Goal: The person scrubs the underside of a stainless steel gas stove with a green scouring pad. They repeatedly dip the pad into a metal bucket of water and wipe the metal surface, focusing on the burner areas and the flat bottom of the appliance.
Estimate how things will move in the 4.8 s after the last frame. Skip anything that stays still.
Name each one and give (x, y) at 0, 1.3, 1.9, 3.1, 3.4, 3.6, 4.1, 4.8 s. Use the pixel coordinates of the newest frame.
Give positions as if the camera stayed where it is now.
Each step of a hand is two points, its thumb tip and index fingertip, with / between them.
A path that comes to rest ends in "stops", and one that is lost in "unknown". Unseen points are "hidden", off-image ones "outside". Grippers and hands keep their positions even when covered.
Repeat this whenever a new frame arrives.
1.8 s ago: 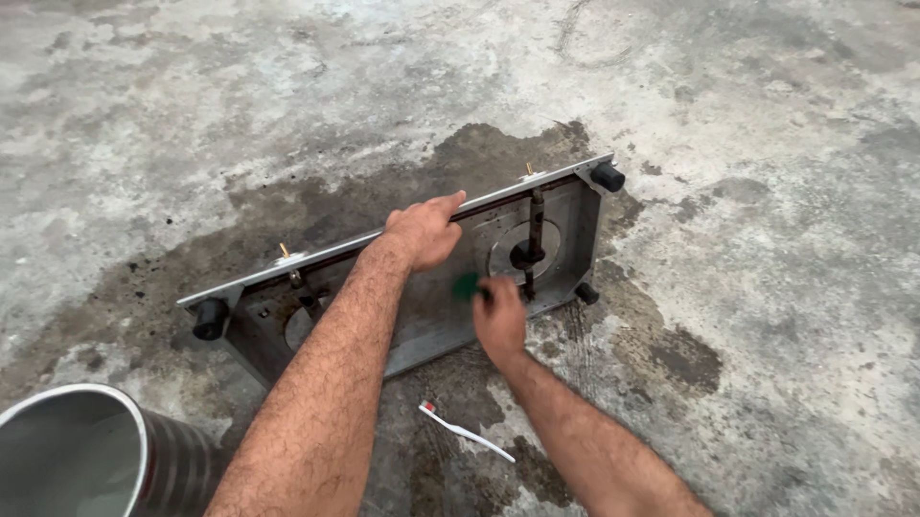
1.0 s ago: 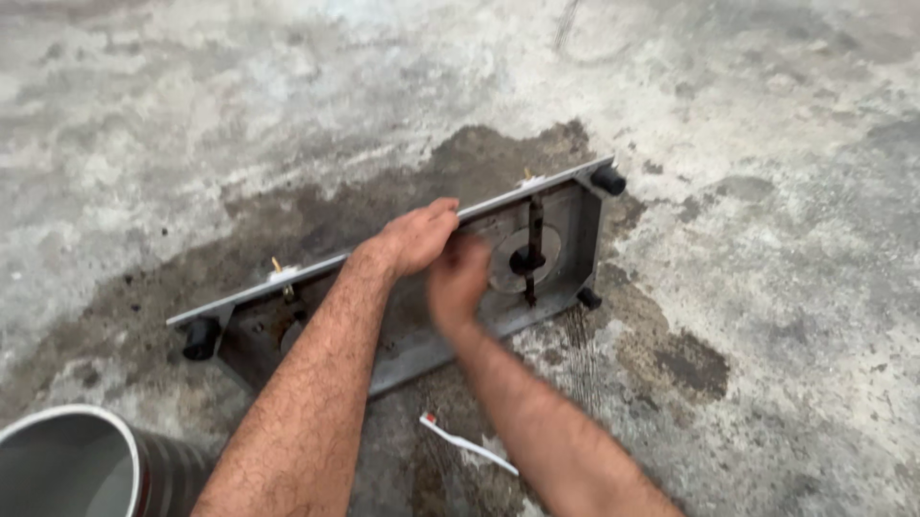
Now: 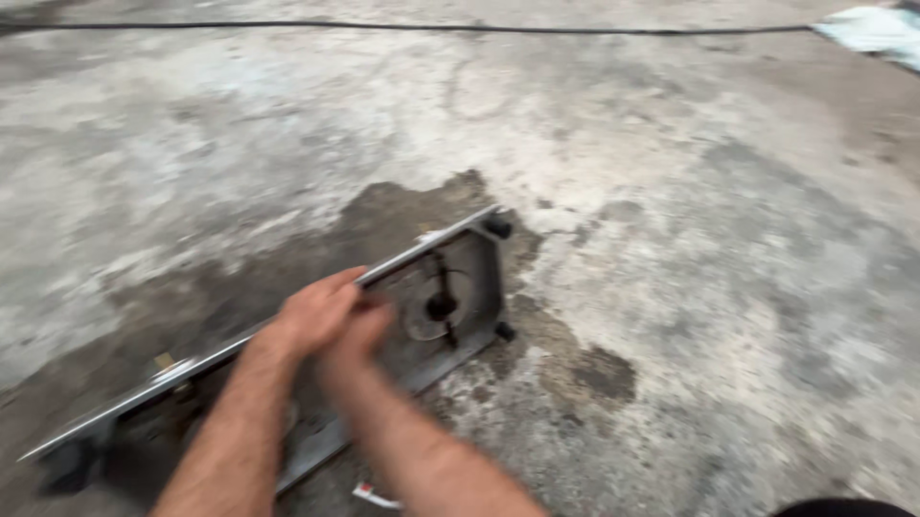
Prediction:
stainless steel gas stove: (323, 376) (365, 344) (361, 351) (355, 361) (366, 373) (374, 378) (365, 369) (365, 369)
green scouring pad: hidden (317, 326) (234, 391) (315, 453) (331, 430) (319, 433) (283, 447) outside
left hand: (348, 289)/(358, 269) (178, 374)/(189, 346) (172, 378)/(197, 352) (182, 395)/(187, 352) (188, 429)/(182, 376) (190, 439)/(192, 389) (170, 463)/(125, 431) outside
right hand: (366, 284)/(375, 284) (289, 316)/(302, 308) (235, 401)/(239, 384) (317, 454)/(314, 440) (337, 426)/(335, 418) (330, 428)/(327, 412) (296, 441)/(288, 434) outside

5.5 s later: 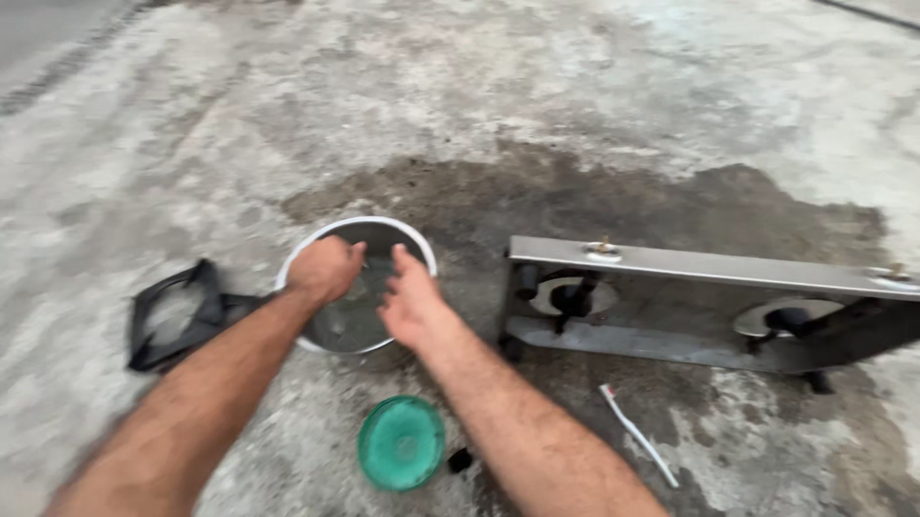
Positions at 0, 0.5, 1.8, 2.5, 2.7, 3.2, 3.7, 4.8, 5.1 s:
stainless steel gas stove: (697, 309) (697, 309) (697, 309) (697, 309) (697, 309) (682, 312) (687, 313) (688, 312) (663, 302)
green scouring pad: hidden hidden hidden (430, 349) (555, 300) (577, 248) (528, 254) (602, 250) (679, 242)
left hand: (361, 248)/(344, 266) (359, 247)/(353, 247) (273, 185)/(314, 208) (396, 299)/(396, 264) (473, 286)/(475, 246) (527, 268)/(521, 265) (512, 266)/(507, 201) (508, 266)/(501, 260) (592, 275)/(608, 242)
right hand: (395, 248)/(392, 270) (364, 240)/(352, 249) (275, 193)/(281, 229) (432, 344)/(426, 316) (540, 314)/(555, 287) (582, 255)/(587, 235) (538, 260)/(532, 244) (618, 248)/(605, 242) (691, 252)/(683, 242)

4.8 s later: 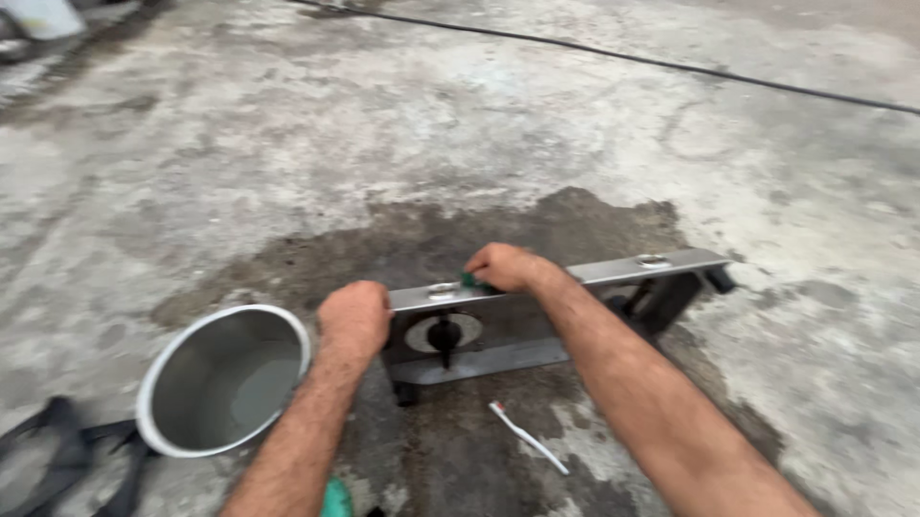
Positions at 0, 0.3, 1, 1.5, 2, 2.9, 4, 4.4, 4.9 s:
stainless steel gas stove: (539, 316) (520, 312) (518, 325) (521, 322) (514, 324) (506, 319) (505, 311) (528, 312) (531, 324)
green scouring pad: (473, 280) (528, 261) (678, 255) (652, 262) (666, 256) (664, 294) (616, 353) (597, 299) (594, 289)
left hand: (386, 312)/(380, 308) (454, 303)/(460, 273) (527, 299)/(532, 296) (537, 300)/(535, 296) (518, 293)/(534, 285) (561, 276)/(587, 251) (563, 270)/(594, 245) (488, 287)/(498, 272) (439, 315)/(456, 255)
right hand: (484, 276)/(475, 274) (538, 266)/(533, 260) (678, 259)/(671, 261) (655, 266)/(654, 266) (653, 275)/(664, 254) (646, 304)/(656, 292) (622, 341)/(622, 341) (616, 280)/(603, 283) (597, 257)/(595, 272)

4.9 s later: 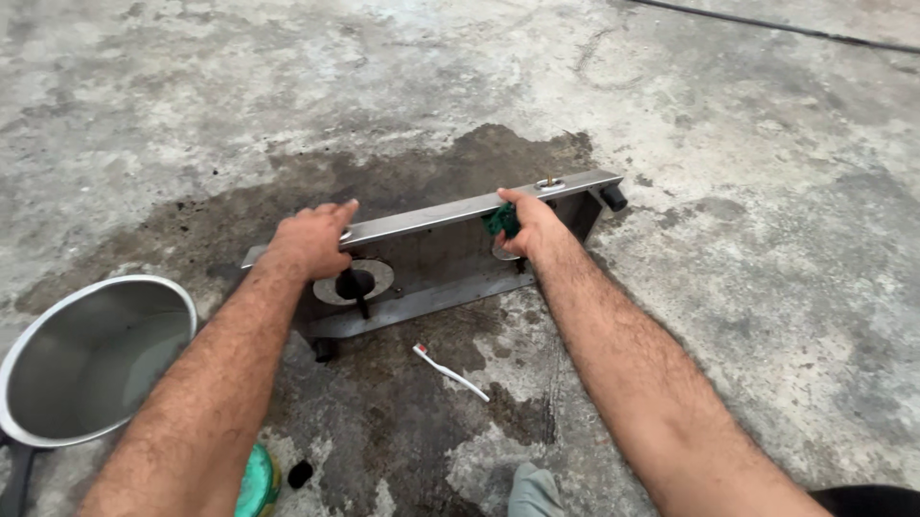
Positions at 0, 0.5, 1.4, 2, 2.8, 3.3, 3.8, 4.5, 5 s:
stainless steel gas stove: (443, 261) (428, 258) (433, 208) (395, 226) (372, 224) (380, 225) (391, 229) (444, 257) (463, 188)
green scouring pad: (502, 221) (505, 219) (528, 217) (500, 233) (508, 239) (516, 239) (518, 220) (521, 156) (508, 108)
left hand: (343, 262)/(353, 198) (298, 237)/(303, 229) (326, 183)/(323, 176) (315, 190)/(308, 178) (323, 193)/(319, 182) (321, 192)/(312, 180) (315, 188)/(317, 176) (280, 238)/(305, 215) (322, 270)/(322, 236)
right hand: (501, 189)/(501, 205) (502, 194)/(500, 200) (535, 194)/(533, 202) (510, 210)/(505, 212) (506, 216)/(504, 224) (518, 214)/(514, 224) (518, 196)/(516, 207) (502, 128)/(509, 134) (490, 79)/(506, 73)

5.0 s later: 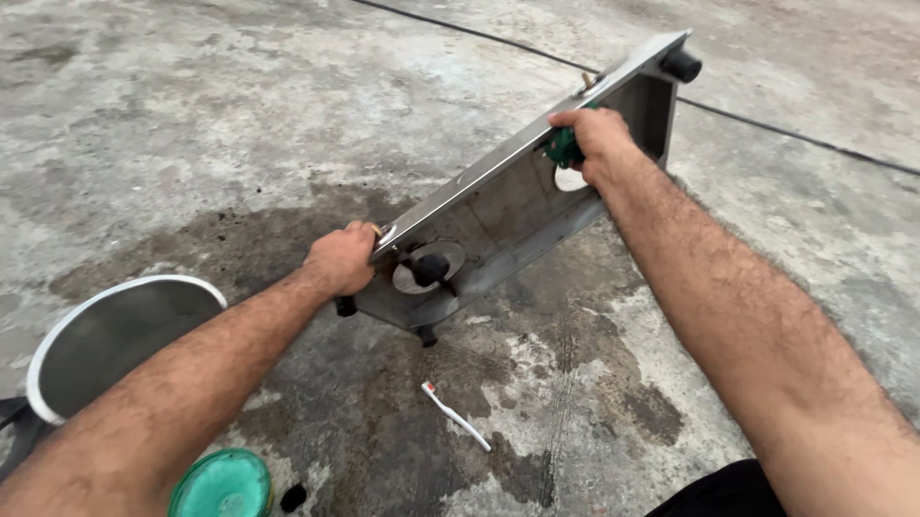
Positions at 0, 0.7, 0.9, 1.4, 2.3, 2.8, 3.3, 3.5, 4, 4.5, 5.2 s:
stainless steel gas stove: (510, 213) (496, 203) (489, 196) (483, 136) stops
green scouring pad: (563, 146) (563, 149) (567, 157) (580, 116) (588, 112) stops
left hand: (365, 268)/(370, 236) (352, 231)/(361, 205) (343, 223)/(354, 193) (332, 167)/(337, 130) (335, 156)/(335, 123) stops
right hand: (552, 118)/(567, 116) (558, 113)/(567, 121) (559, 124)/(565, 128) (580, 79)/(584, 71) (587, 73)/(591, 68) stops

